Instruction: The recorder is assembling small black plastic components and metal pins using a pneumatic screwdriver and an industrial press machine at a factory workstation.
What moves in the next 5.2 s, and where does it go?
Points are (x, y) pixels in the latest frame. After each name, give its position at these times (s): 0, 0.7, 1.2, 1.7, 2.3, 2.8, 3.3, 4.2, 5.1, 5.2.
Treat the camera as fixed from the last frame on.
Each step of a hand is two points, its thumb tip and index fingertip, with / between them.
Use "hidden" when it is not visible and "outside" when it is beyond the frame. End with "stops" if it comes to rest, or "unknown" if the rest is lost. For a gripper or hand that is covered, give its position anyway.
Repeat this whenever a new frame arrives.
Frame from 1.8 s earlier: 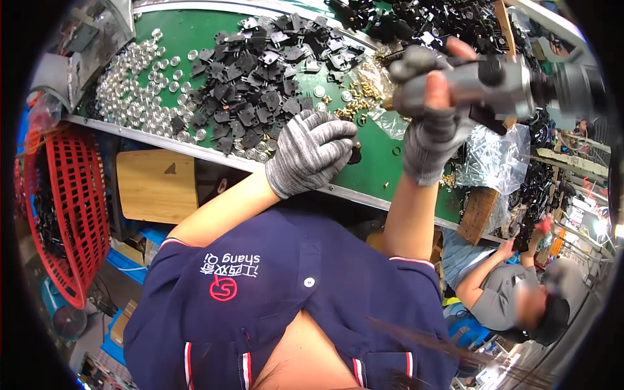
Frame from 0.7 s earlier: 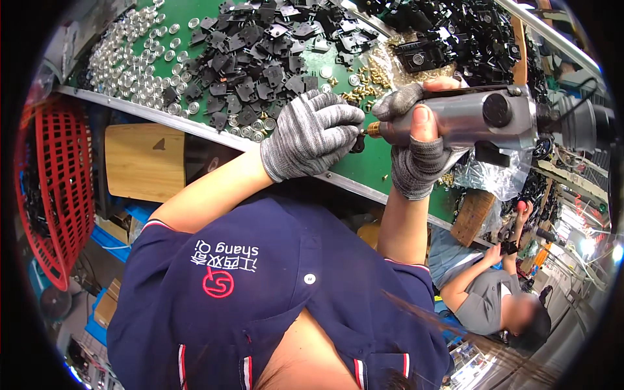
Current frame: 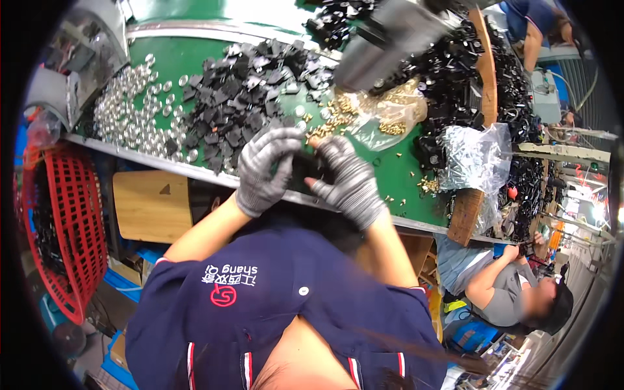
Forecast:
wooden stool: (153, 206) (153, 206) (153, 206) (153, 206) (162, 207) (137, 213) hidden hidden hidden hidden
left hand: (292, 152)/(298, 146) (292, 158)/(301, 143) (239, 154)/(208, 103) (213, 115)/(184, 80) (181, 218)/(168, 222) (168, 223)/(158, 223) (127, 154)/(127, 151) (46, 192)/(42, 185) (68, 157)/(64, 153) (68, 158)/(64, 153)
right hand: (312, 180)/(317, 148) (452, 43)/(483, 34) (470, 70)/(476, 67) (268, 167)/(266, 135) (257, 151)/(257, 116) (256, 162)/(259, 127) (244, 148)/(268, 113) (105, 120)/(101, 112) (101, 109)/(102, 107) (102, 108)/(104, 107)

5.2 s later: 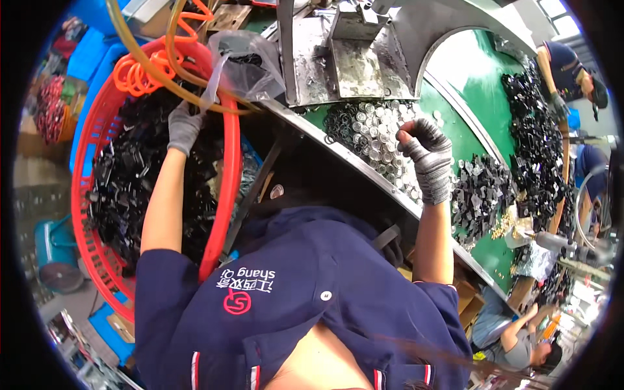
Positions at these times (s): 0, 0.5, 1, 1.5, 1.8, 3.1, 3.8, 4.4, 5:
black plastic housing: hidden hidden hidden (355, 138) (395, 141) (379, 127) (387, 143) (400, 147) (401, 138)
left hand: (201, 115)/(194, 105) (144, 121)/(144, 99) (184, 149)/(182, 114) (338, 160)/(359, 120) (391, 154)/(396, 105) (381, 151)/(384, 94) unknown
right hand: (398, 133)/(398, 132) (390, 145)/(387, 142) (378, 148)/(380, 144) (417, 120)/(413, 117) (427, 120)/(425, 120) (396, 129)/(403, 121) (399, 144)/(406, 140) (415, 139)/(423, 133) (424, 133)/(424, 121)

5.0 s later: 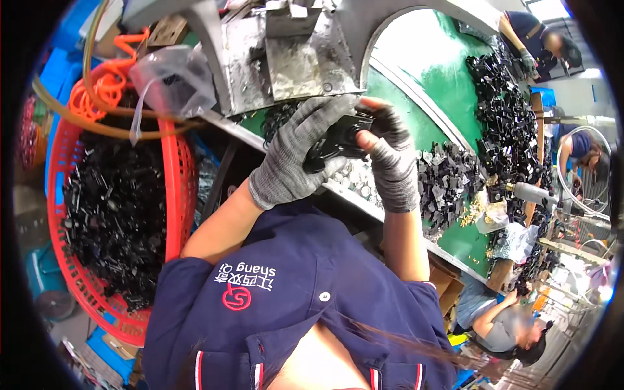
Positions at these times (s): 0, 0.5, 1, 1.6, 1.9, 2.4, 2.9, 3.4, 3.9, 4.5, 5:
black plastic housing: (339, 138) (333, 137) (302, 121) (319, 121) (340, 96) (314, 85) hidden hidden hidden hidden (416, 74)
left hand: (340, 162)/(351, 105) (335, 159)/(341, 108) (304, 144)/(292, 99) (326, 143)/(315, 100) (345, 121)/(334, 75) (322, 96)/(307, 65) (296, 59)/(285, 46) (280, 61)/(272, 43) (278, 62)/(267, 39) (289, 49)/(274, 31) (284, 132)/(290, 92)
right hand: (364, 132)/(366, 118) (342, 129)/(348, 110) (355, 69)/(359, 65) (383, 94)/(389, 90) (361, 88)/(358, 81) (330, 62)/(327, 53) (321, 53)/(320, 50) (323, 55)/(321, 48) (325, 55)/(324, 48) (320, 45)/(318, 45) (428, 68)/(416, 65)

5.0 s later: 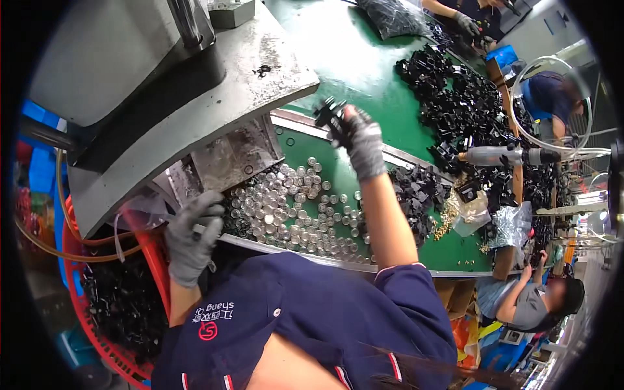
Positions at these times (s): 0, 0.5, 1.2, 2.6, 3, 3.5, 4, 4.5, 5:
black plastic housing: hidden hidden hidden (121, 301) (255, 186) (250, 178) (248, 178) (253, 245) (248, 214)
left hand: (220, 226)/(214, 194) (147, 271)/(140, 262) (146, 241)/(130, 233) (115, 306)/(120, 283) (256, 202)/(258, 170) (255, 195)/(252, 176) (256, 199)/(250, 187) (265, 266)/(254, 220) (257, 234)/(239, 195)
right hand: (340, 110)/(332, 109) (261, 191)/(259, 178) (266, 172)/(260, 163) (267, 181)/(263, 177) (316, 185)/(309, 177) (268, 186)/(262, 171) (262, 192)/(262, 164) (266, 245)/(246, 217) (286, 178)/(290, 169)

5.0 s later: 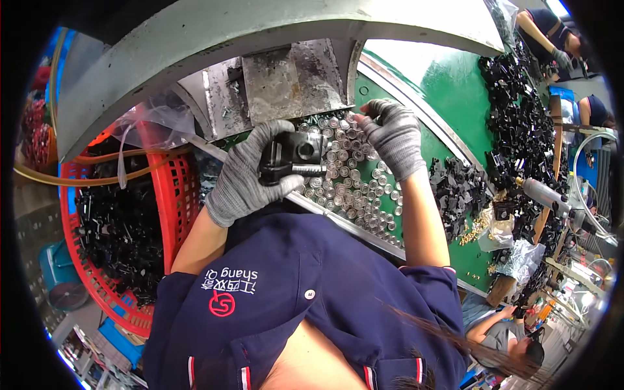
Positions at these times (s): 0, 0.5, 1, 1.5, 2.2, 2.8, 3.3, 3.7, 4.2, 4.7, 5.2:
black plastic housing: (294, 158) (298, 141) (274, 122) hidden hidden (398, 108) hidden hidden hidden hidden hidden
black plastic housing: hidden hidden hidden hidden hidden hidden hidden hidden (199, 197) (290, 124) (295, 119)
left hand: (298, 184)/(289, 132) (306, 167)/(290, 119) (294, 140)/(274, 99) (263, 85)/(245, 61) (261, 80)/(248, 54) (279, 178)/(270, 129) (133, 169)/(129, 156) (118, 183)/(115, 172) (162, 216)/(192, 165) (273, 139)/(286, 127) (288, 130)/(292, 119)
right hand: (344, 128)/(350, 119) (338, 123)/(342, 115) (302, 122)/(301, 102) (293, 74)/(298, 66) (296, 68)/(306, 55) (410, 103)/(397, 89) (394, 104)/(392, 92) (286, 145)/(287, 131) (279, 141)/(280, 130) (302, 153)/(303, 147) (307, 147)/(307, 136)

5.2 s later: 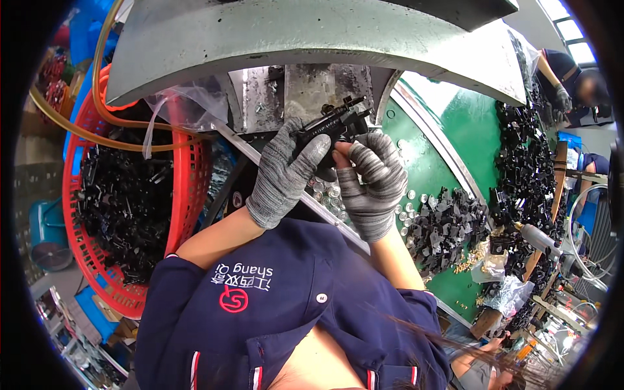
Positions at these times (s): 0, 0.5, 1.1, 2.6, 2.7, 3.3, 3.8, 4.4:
black plastic housing: (331, 129) (338, 130) (310, 184) (310, 126) (303, 103) hidden hidden (358, 120)
small round silver cap: hidden hidden hidden (334, 118) (323, 86) hidden hidden hidden
left hand: (324, 137)/(327, 128) (331, 148)/(329, 127) (307, 194)/(319, 162) (317, 146)/(307, 103) (311, 122)/(295, 82) (288, 93)/(287, 68) (291, 88)/(287, 61) (341, 150)/(339, 99)
right hand: (337, 156)/(340, 146) (342, 149)/(358, 133) (328, 191)/(330, 175) (335, 115)/(333, 95) (332, 98)/(328, 82) (337, 95)/(338, 83) (336, 90)/(338, 81) (384, 111)/(365, 94)

